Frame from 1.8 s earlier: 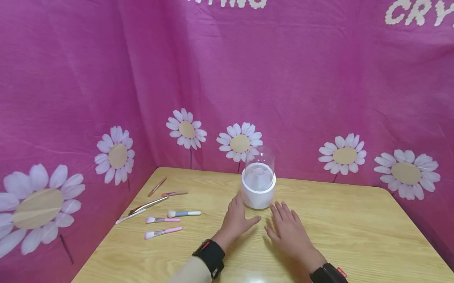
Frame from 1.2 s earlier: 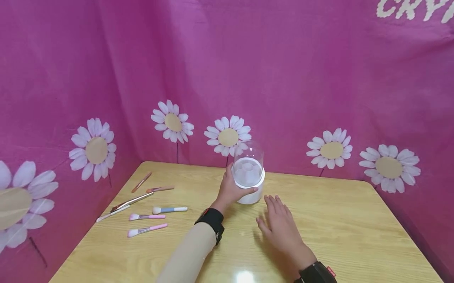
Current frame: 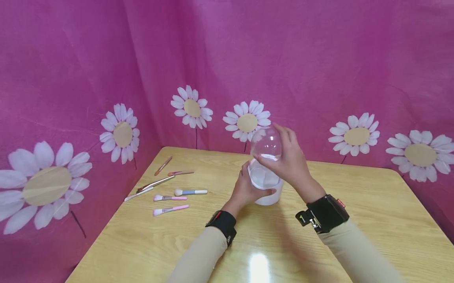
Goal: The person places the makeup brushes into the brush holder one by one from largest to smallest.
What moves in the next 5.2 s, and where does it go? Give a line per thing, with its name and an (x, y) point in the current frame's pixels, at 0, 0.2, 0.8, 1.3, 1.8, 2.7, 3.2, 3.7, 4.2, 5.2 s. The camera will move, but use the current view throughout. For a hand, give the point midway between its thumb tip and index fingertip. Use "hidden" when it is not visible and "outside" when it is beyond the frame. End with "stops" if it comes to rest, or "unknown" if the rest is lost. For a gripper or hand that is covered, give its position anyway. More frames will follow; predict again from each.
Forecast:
clear dome lid: (267, 148) (291, 133) (319, 186) (318, 186) (317, 186) (317, 186) (319, 187) stops
gold makeup brush: (155, 183) (155, 183) (155, 183) (155, 183) (155, 183) (155, 183) (159, 184) (159, 168) (195, 152) (267, 155)
left hand: (263, 173) (264, 174) (263, 174) (264, 175) (262, 173) (191, 174) (159, 185) (164, 169) (200, 152) (271, 154)
right hand: (267, 140) (293, 127) (320, 173) (321, 176) (319, 175) (318, 173) (328, 174) (330, 175) (329, 182) (330, 187)

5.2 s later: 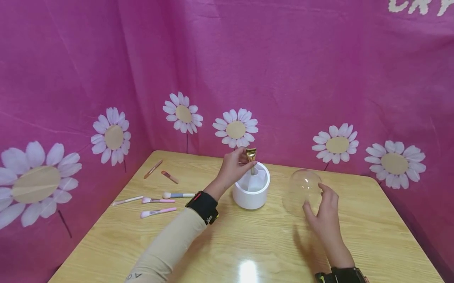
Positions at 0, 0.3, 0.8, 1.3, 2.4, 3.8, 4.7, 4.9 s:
white brush holder: (251, 186) (251, 186) (249, 186) (248, 186) (241, 186) stops
gold makeup brush: (252, 160) (252, 163) (251, 164) (248, 166) (246, 173) stops
blue and white makeup brush: (179, 195) (179, 195) (179, 195) (179, 195) (179, 195) (179, 195) (187, 188) (199, 193)
left hand: (256, 159) (255, 162) (254, 164) (251, 166) (240, 171) (206, 178) (198, 197) (200, 200)
right hand: (311, 191) (279, 179) (254, 174) (255, 179) (249, 178) stops

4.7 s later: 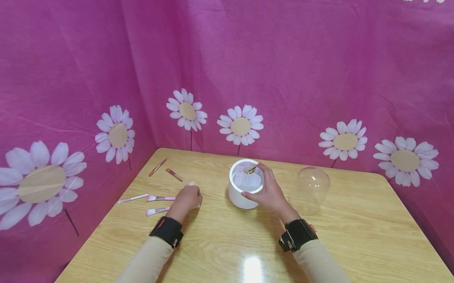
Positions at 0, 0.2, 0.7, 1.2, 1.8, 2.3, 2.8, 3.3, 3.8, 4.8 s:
blue and white makeup brush: (192, 186) (204, 192) (204, 192) (220, 165) (234, 162) (242, 169) stops
left hand: (203, 195) (205, 198) (204, 194) (222, 169) (237, 163) (240, 168) (239, 170) (240, 183) (240, 185) (240, 179)

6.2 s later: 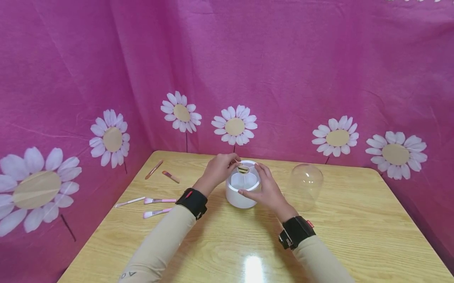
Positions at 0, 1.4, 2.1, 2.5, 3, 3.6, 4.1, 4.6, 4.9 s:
pink makeup brush: (160, 200) (160, 200) (168, 204) (172, 195) (209, 168) (230, 164) (232, 169) stops
left hand: (242, 163) (179, 188) (172, 198) (177, 194) (213, 170) (233, 166) (235, 172) stops

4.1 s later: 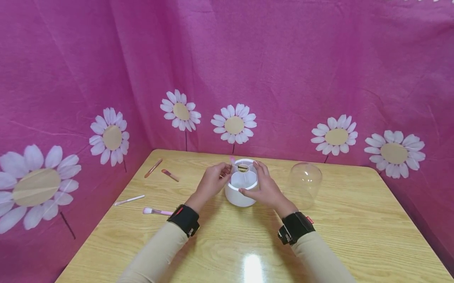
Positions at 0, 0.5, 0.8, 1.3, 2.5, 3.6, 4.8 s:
pink makeup brush: (160, 211) (160, 211) (160, 211) (160, 211) (160, 211) (170, 201) (202, 179)
left hand: (235, 171) (235, 171) (235, 168) (236, 170) (194, 192) (175, 195) (207, 172)

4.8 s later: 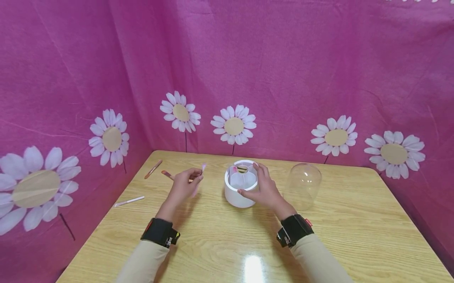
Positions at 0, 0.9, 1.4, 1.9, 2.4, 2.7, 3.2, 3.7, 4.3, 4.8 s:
pink makeup brush: (199, 180) (227, 164) (229, 170) stops
left hand: (207, 173) (230, 160) (233, 169) (233, 172) (233, 174) stops

